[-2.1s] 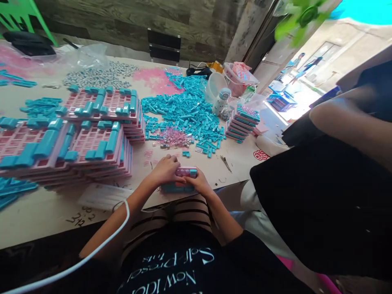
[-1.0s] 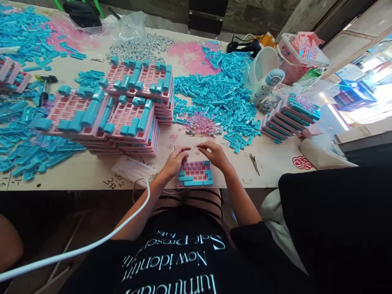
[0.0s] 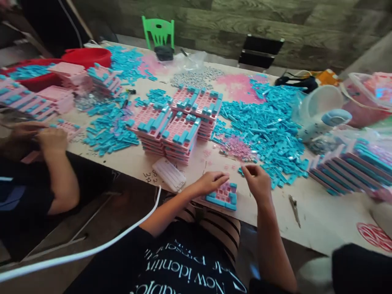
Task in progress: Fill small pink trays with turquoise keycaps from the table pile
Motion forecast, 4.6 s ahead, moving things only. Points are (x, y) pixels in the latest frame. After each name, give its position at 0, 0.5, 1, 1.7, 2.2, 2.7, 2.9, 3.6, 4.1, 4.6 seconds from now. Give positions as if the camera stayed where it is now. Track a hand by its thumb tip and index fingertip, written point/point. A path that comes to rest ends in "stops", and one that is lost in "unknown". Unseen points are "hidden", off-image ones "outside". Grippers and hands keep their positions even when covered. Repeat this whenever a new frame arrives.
left hand: (227, 179)/(230, 182) (231, 179)/(230, 187) (223, 184)/(225, 184) (217, 185)/(224, 183) (219, 186)/(226, 182) (236, 183)/(235, 173) (236, 183)/(236, 179) (232, 189)/(227, 183) (231, 190)/(226, 182) (226, 191)/(226, 181)
right hand: (242, 168)/(243, 168) (231, 186)/(231, 181) (234, 195)/(233, 191) (230, 189)/(227, 188) (231, 188)/(229, 189) (235, 190)/(233, 185) (234, 190)/(233, 186) (232, 192)/(227, 190) (229, 200)/(227, 190) (242, 187)/(239, 183)

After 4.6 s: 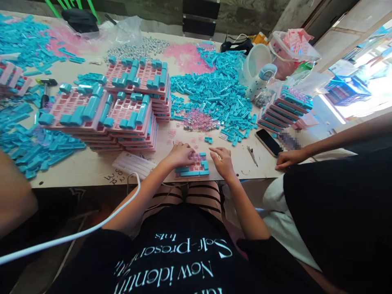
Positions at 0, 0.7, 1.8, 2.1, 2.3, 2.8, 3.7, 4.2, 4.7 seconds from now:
small pink tray with turquoise keycaps: (194, 166) (201, 158) (209, 164) (201, 163) (199, 161) (194, 161) stops
left hand: (197, 161)/(196, 152) (195, 161)/(190, 152) (210, 168)/(201, 159) (193, 161)/(194, 151) (190, 158)/(191, 151) (173, 155)/(178, 151) (175, 144)/(178, 143) (179, 137)/(183, 144) (185, 142)/(186, 151)
right hand: (209, 153)/(206, 151) (208, 154)/(210, 151) (208, 166)/(215, 157) (213, 156)/(212, 155) (218, 141)/(213, 140) (208, 132)/(208, 127) (186, 126)/(184, 125) (180, 144)/(179, 142) (187, 145)/(187, 145)

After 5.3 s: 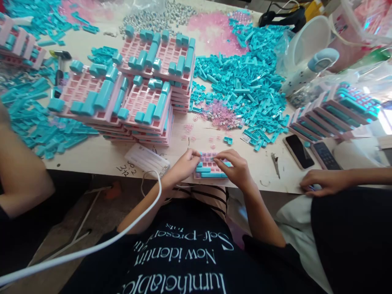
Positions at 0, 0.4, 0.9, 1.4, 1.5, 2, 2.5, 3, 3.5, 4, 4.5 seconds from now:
left hand: (201, 158)/(201, 156) (193, 157)/(194, 155) (193, 154)/(195, 157) (188, 156)/(195, 154) (189, 157)/(195, 155) (191, 153)/(193, 148) (212, 146)/(211, 144) (219, 151)/(210, 143) (222, 151)/(214, 147) (221, 153)/(218, 150) (226, 156)/(221, 151)
right hand: (215, 160)/(214, 160) (206, 164)/(208, 165) (209, 161)/(208, 160) (234, 130)/(231, 129) (231, 129)/(230, 126) (226, 127)/(227, 122) (212, 148)/(209, 144) (218, 156)/(215, 149) (216, 159)/(215, 154) (220, 162)/(220, 156) (223, 165)/(224, 159)

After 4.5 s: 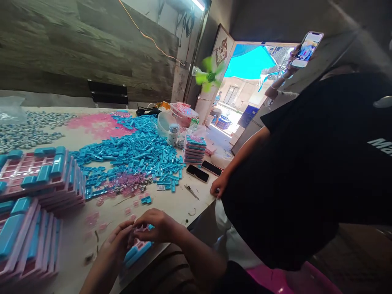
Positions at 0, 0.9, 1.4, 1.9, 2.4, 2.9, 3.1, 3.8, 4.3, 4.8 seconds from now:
small pink tray with turquoise keycaps: (138, 247) (138, 247) (138, 247) (138, 247) (138, 247) (132, 241) (128, 243) (133, 240) (132, 246) (132, 246)
left hand: (133, 225)/(132, 222) (139, 232)/(131, 228) (139, 232)/(135, 227) (122, 245)/(119, 242) (118, 250)/(111, 238) (124, 247)/(112, 236) (126, 246)/(114, 235) (124, 247)/(114, 236) (116, 252)/(107, 239) (128, 266)/(121, 247)
right hand: (133, 237)/(133, 229) (134, 241)/(134, 231) (137, 245)/(136, 232) (136, 243)/(135, 235) (128, 248)/(126, 244) (125, 255)/(124, 255) (162, 253)/(154, 244) (127, 257)/(127, 256) (127, 245)/(127, 244) (128, 247)/(123, 232)

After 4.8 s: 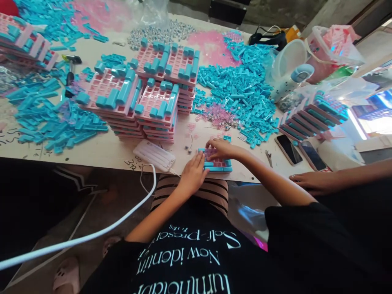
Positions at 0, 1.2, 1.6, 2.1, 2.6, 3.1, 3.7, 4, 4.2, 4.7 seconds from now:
left hand: (208, 170)/(206, 156) (201, 134)/(200, 139) (210, 134)/(209, 142) (213, 142)/(212, 143) (207, 144)/(205, 140) (209, 142)/(205, 142) (222, 151)/(217, 148) (221, 148)/(217, 148) (209, 145)/(208, 145) (198, 146)/(201, 142)
right hand: (208, 160)/(207, 149) (201, 136)/(198, 132) (207, 141)/(205, 139) (219, 147)/(218, 146) (215, 160)/(212, 159) (215, 159)/(213, 159) (218, 155)/(217, 148) (219, 153)/(217, 149) (224, 141)/(221, 139) (213, 135)/(210, 135)

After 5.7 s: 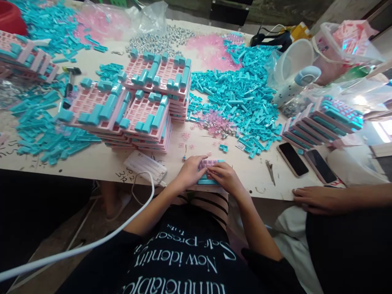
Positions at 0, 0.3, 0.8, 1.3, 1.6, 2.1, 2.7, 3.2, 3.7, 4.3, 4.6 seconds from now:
left hand: (206, 168)/(210, 157) (207, 169)/(210, 157) (206, 169)/(208, 157) (205, 170)/(208, 158) (200, 167)/(203, 156) (203, 177)/(194, 165) (209, 187)/(198, 171) (196, 173)/(192, 161) (185, 160)/(187, 157) (200, 162)/(201, 157) (206, 168)/(206, 163)
right hand: (209, 172)/(206, 170) (208, 174)/(205, 175) (208, 175)/(207, 177) (207, 176)/(207, 180) (218, 169)/(215, 166) (210, 176)/(227, 160) (209, 181)/(227, 162) (209, 176)/(224, 161) (211, 152)/(212, 149) (203, 165)/(198, 162) (209, 169)/(206, 167)

